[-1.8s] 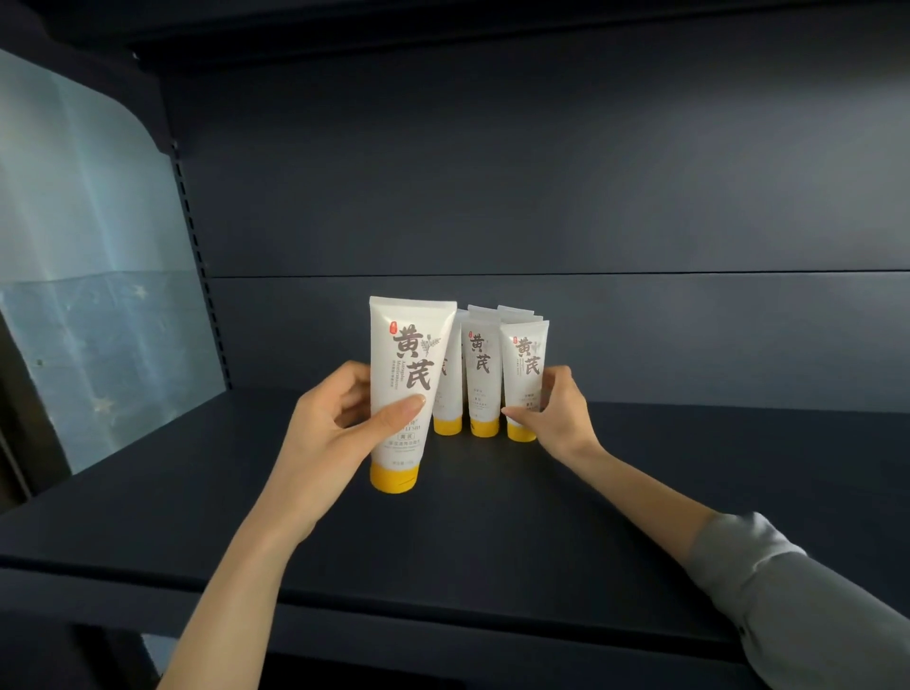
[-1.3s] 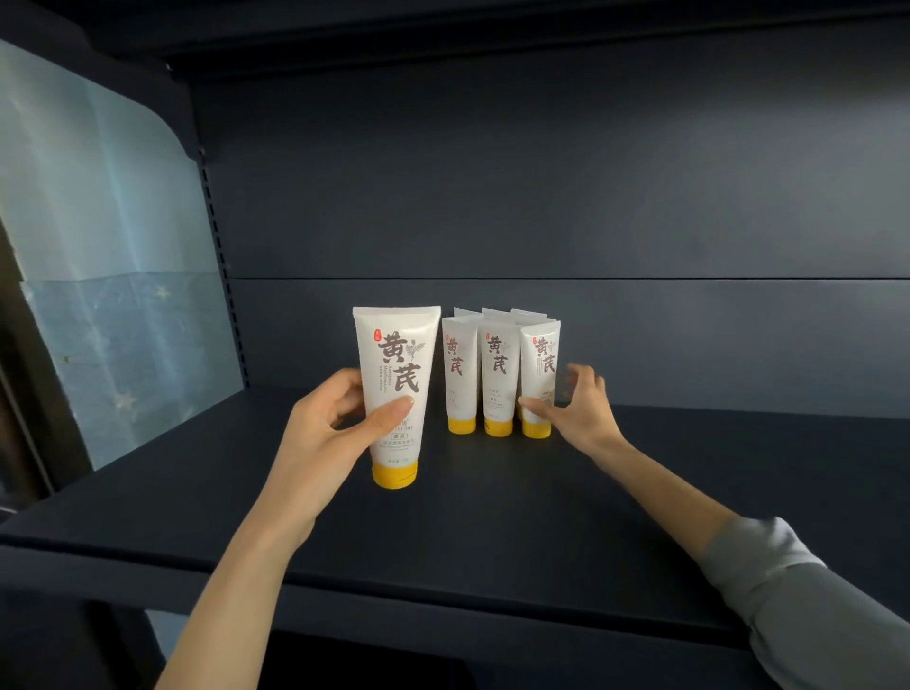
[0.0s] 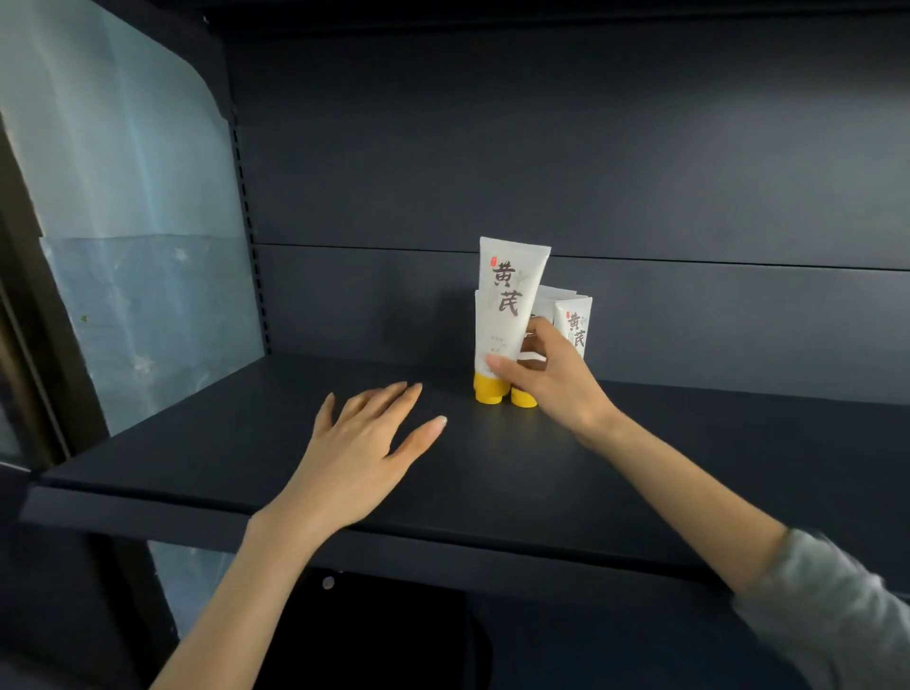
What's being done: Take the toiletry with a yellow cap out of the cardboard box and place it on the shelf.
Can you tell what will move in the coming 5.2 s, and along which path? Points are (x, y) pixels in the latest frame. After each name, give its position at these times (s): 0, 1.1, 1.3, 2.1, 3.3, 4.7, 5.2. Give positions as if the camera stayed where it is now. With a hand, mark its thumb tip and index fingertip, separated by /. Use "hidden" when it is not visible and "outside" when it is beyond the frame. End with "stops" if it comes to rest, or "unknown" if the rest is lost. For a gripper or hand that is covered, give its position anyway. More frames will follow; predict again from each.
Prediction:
white tube with yellow cap: (503, 316) (485, 357) (486, 360) (486, 360) hidden hidden hidden
left hand: (436, 425)/(422, 375) (397, 432)/(406, 391) (410, 428)/(417, 387) (712, 546)/(656, 455) outside outside outside
right hand: (487, 355)/(501, 328) (477, 382)/(503, 367) (516, 383)/(545, 362) outside unknown

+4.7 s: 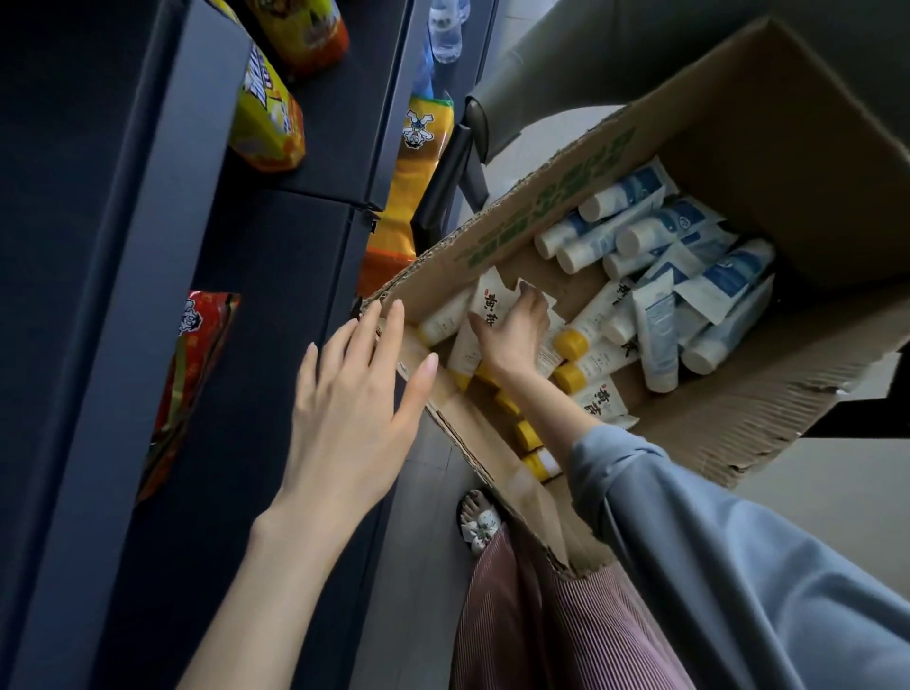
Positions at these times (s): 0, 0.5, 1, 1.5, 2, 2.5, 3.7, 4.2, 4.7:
white tube with yellow cap: (478, 324) (482, 335) (502, 330) (601, 262) (506, 296) (451, 279) (333, 342) outside hidden
white tube with yellow cap: (515, 347) (515, 347) (515, 347) (515, 347) (515, 347) (517, 327) (527, 328) (481, 670) hidden
left hand: (432, 361)/(396, 296) (410, 357)/(373, 298) (468, 352)/(436, 281) (541, 340)/(505, 255) (518, 336)/(501, 297) (476, 308)/(456, 278) (384, 378)/(349, 357) outside unknown
right hand: (474, 311)/(524, 288) (477, 322)/(500, 303) (501, 326)/(511, 312) (632, 236)/(646, 226) (603, 231)/(581, 222) (496, 339)/(539, 327) (519, 313)/(535, 296) (463, 508)/(478, 438) unknown

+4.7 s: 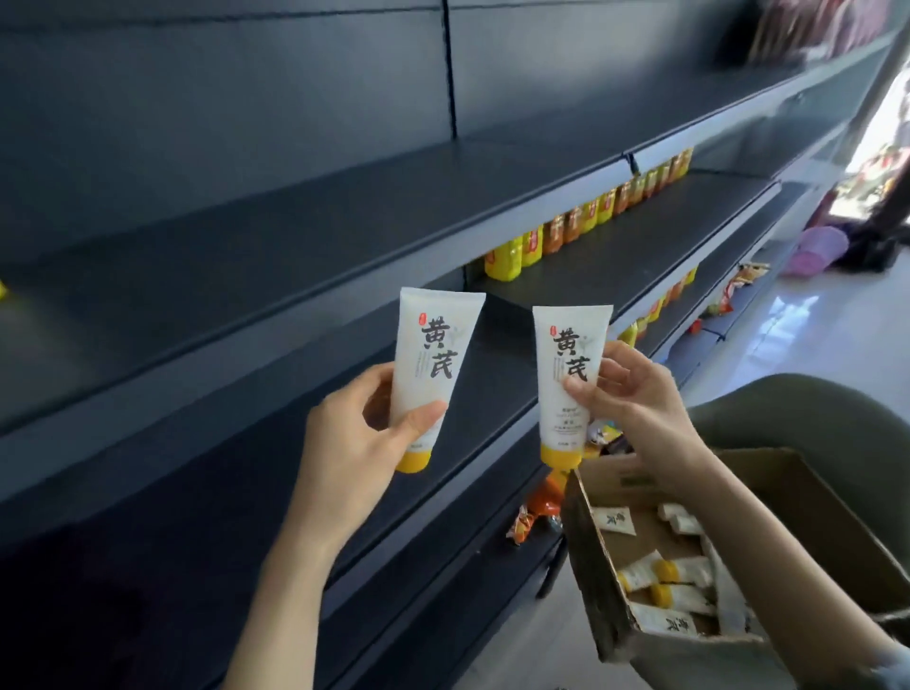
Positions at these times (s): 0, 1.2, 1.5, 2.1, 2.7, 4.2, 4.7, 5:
white tube with yellow cap: (429, 377) hidden outside outside outside outside stops
white tube with yellow cap: (569, 386) outside outside outside hidden outside stops
right hand: (569, 384)/(566, 354) outside outside outside outside outside outside (1, 250)/(67, 182)

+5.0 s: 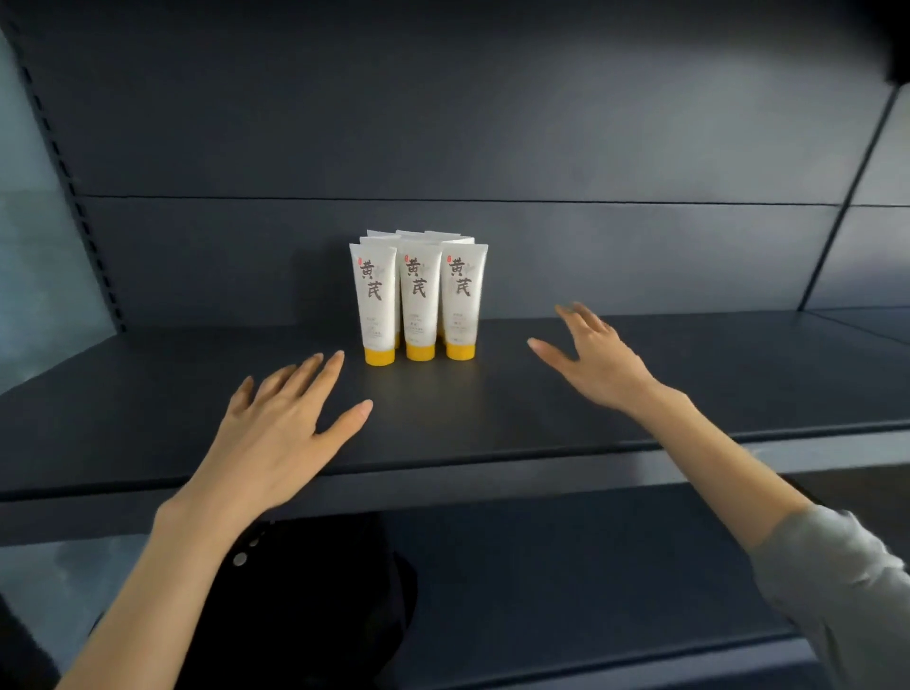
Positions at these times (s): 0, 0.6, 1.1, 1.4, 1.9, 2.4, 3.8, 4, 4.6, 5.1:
left hand: (361, 404)/(338, 342) (555, 490)/(499, 402) outside/(783, 580) outside/(860, 640) outside outside outside outside outside outside
right hand: (531, 339)/(559, 302) (845, 519)/(857, 436) outside outside outside outside outside outside outside outside

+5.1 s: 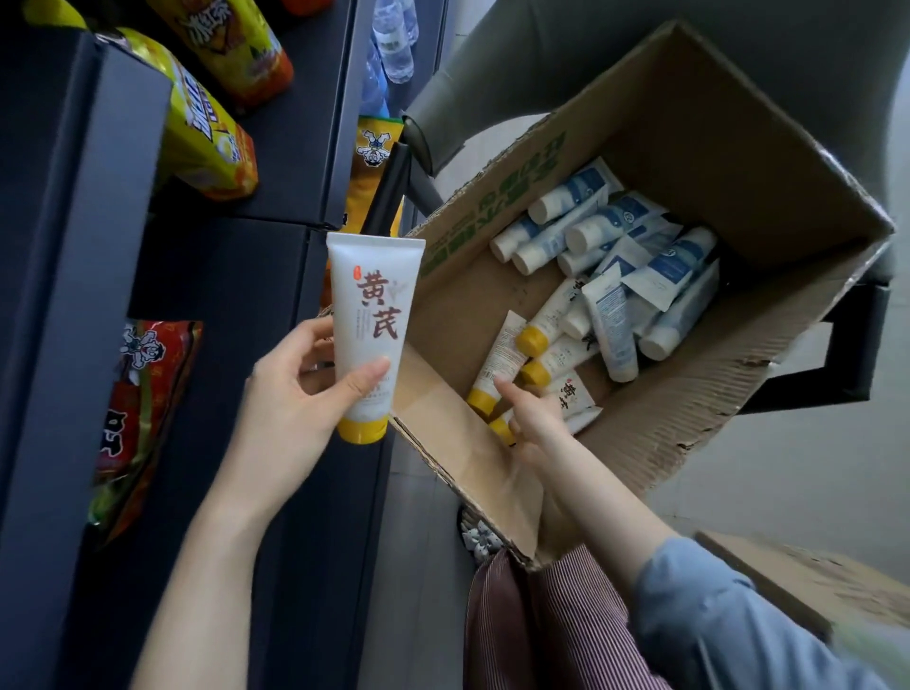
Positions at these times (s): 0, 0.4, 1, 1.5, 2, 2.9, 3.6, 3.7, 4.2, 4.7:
white tube with yellow cap: (370, 334) (347, 345) (303, 357) (266, 371) hidden hidden hidden hidden hidden hidden
white tube with yellow cap: (499, 363) (491, 354) (445, 308) (464, 308) (331, 579) hidden hidden hidden hidden hidden
left hand: (386, 367)/(371, 323) (356, 374)/(342, 330) (318, 384)/(303, 345) (292, 407)/(267, 363) unknown
right hand: (491, 375)/(505, 383) (473, 359)/(495, 371) (420, 315)/(438, 323) (436, 330)/(453, 315) (293, 665)/(296, 550) unknown

